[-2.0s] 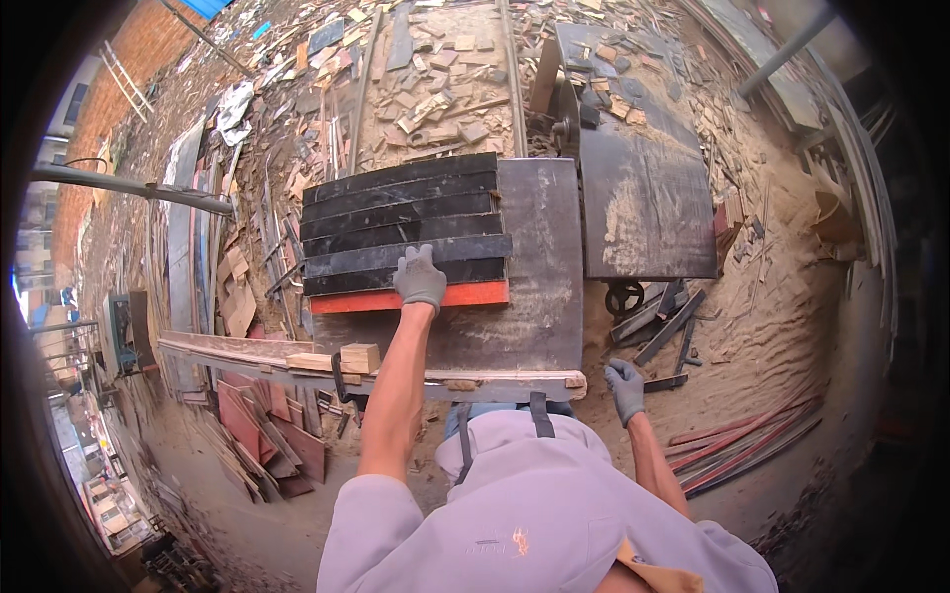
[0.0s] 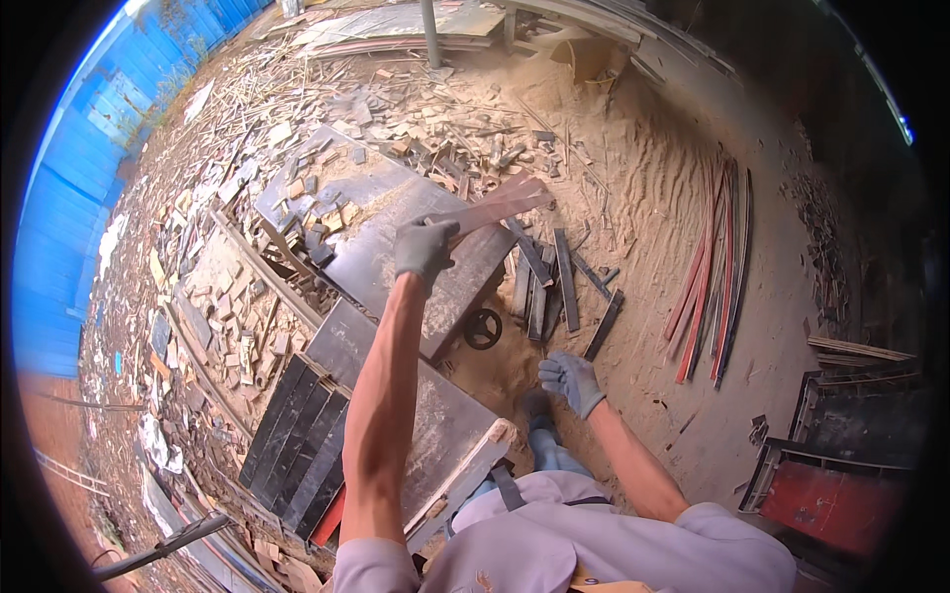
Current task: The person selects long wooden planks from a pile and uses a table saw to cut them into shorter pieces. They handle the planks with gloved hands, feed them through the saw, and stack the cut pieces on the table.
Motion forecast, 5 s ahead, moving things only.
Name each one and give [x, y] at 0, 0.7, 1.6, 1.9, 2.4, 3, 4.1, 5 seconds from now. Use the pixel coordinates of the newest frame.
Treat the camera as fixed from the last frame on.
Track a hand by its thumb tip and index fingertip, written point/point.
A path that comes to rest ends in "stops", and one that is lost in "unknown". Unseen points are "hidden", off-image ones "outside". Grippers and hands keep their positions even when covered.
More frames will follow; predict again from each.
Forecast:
bundle of long red planks: [482, 211] [472, 362] [452, 390] [457, 376] [447, 402] [472, 422] [496, 415] [493, 427]
left hand: [457, 218]/[450, 223] [428, 575]/[416, 558] [433, 579]/[423, 563] [433, 575]/[422, 562] [432, 574]/[422, 564] [397, 540]/[378, 527] [441, 485]/[426, 474] [433, 497]/[421, 486]
right hand: [558, 347]/[551, 355] [480, 323]/[470, 323] [474, 310]/[443, 307] [485, 298]/[458, 298] [462, 293]/[448, 293] [577, 285]/[558, 278] [568, 316]/[553, 313] [567, 336]/[549, 332]

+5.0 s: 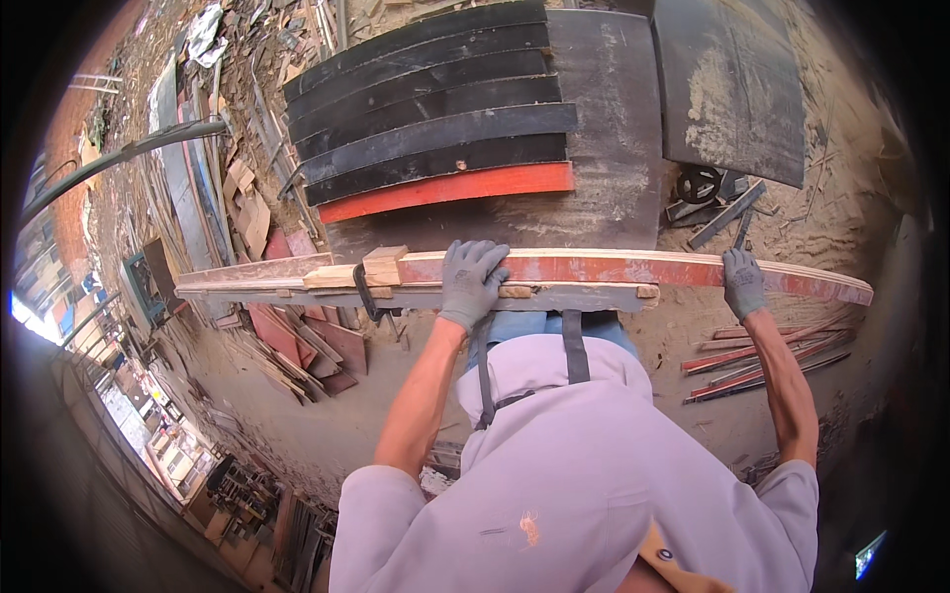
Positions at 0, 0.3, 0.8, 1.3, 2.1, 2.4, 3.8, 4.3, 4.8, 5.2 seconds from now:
bundle of long red planks: [623, 268] [643, 268] [632, 269] [650, 265] [654, 256] [649, 255] [749, 290] [764, 242] [768, 216] [768, 209]
short red plank bundle: hidden hidden hidden hidden hidden hidden [533, 257] [531, 259] [533, 255] [472, 105]
sliding saw table with wooden fence: [512, 170] [512, 170] [512, 170] [510, 155] [520, 127] [522, 125] [509, 138] [497, 154] stops
left hand: [505, 273]/[506, 252] [498, 274]/[502, 254] [507, 271]/[511, 244] [527, 265]/[531, 250] [524, 252]/[528, 237] [524, 248]/[528, 234] [528, 249]/[531, 237] [531, 255]/[533, 237] [542, 266]/[532, 232] [467, 174]/[437, 157]
right hand: [731, 276]/[727, 257] [739, 272]/[735, 255] [752, 282]/[744, 260] [745, 277]/[744, 263] [742, 270]/[747, 247] [746, 270]/[748, 248] [726, 305]/[726, 290] [742, 263]/[738, 247] [753, 235]/[746, 217] [759, 225]/[751, 209]

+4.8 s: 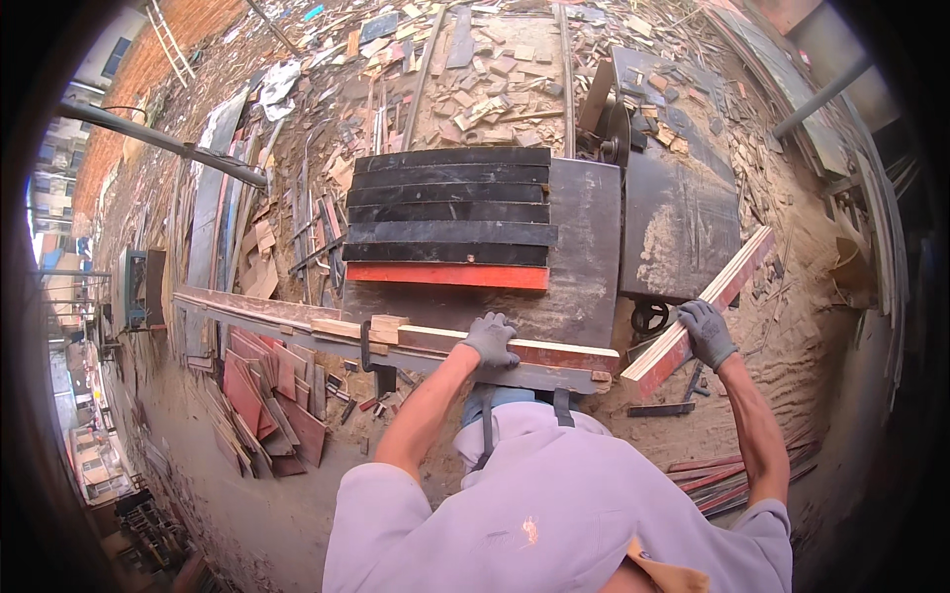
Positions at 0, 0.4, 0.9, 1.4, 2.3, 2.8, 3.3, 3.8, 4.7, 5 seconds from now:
bundle of long red planks: [701, 314] [700, 308] [699, 305] [697, 309] [697, 307] [696, 305] [696, 306] [691, 302] [596, 319] [563, 332]
short red plank bundle: [509, 350] [489, 220] [436, 309] [444, 299] [445, 297] stops
left hand: [515, 359]/[510, 334] [474, 269]/[456, 253] [419, 295]/[429, 308] [430, 290]/[433, 297] [451, 280]/[449, 261] [458, 253]/[454, 235] [460, 222]/[458, 204] [459, 198]/[459, 178] [427, 353]/[427, 338] [406, 344]/[407, 328]
right hand: [689, 332]/[682, 318] [694, 323]/[685, 310] [691, 318]/[684, 305] [688, 320]/[680, 307] [688, 320]/[682, 307] [685, 321]/[679, 306] [683, 321]/[679, 306] [681, 319]/[677, 306] [668, 306]/[656, 270] [694, 314]/[690, 301]

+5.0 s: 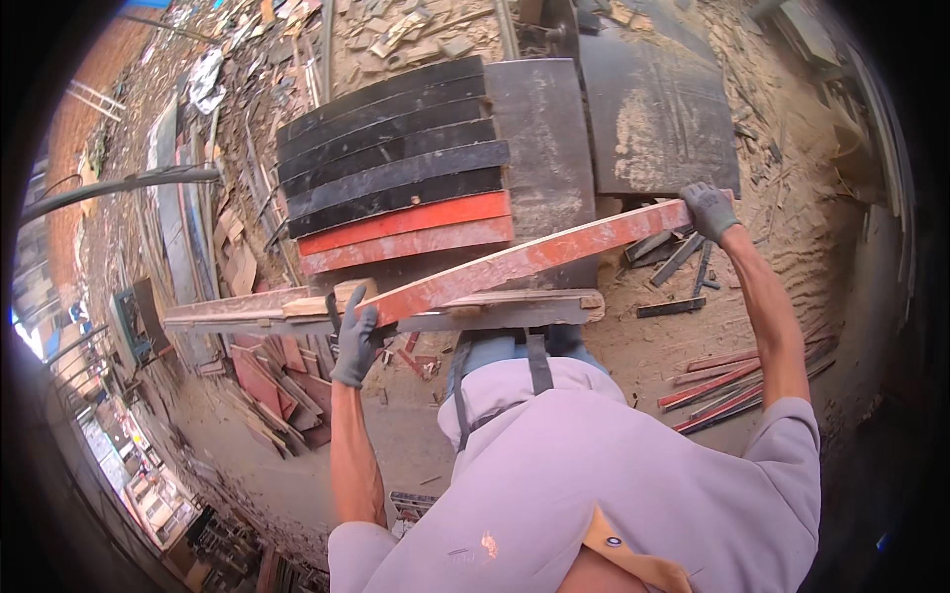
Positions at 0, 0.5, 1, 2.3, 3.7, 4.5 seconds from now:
bundle of long red planks: [542, 255] [559, 283] [550, 286] [557, 275] [573, 260] [682, 352]
sliding saw table with wooden fence: [460, 200] [460, 200] [460, 200] [470, 185] [480, 172] [457, 182]
left hand: [371, 308]/[370, 289] [409, 288]/[407, 277] [474, 295]/[475, 273] [490, 281]/[491, 267] [488, 266]/[485, 253] [497, 286]/[484, 260]
right hand: [694, 212]/[686, 198] [708, 279]/[706, 264] [688, 282]/[685, 269] [696, 265]/[697, 256] [702, 273]/[702, 255] [656, 414]/[661, 383]

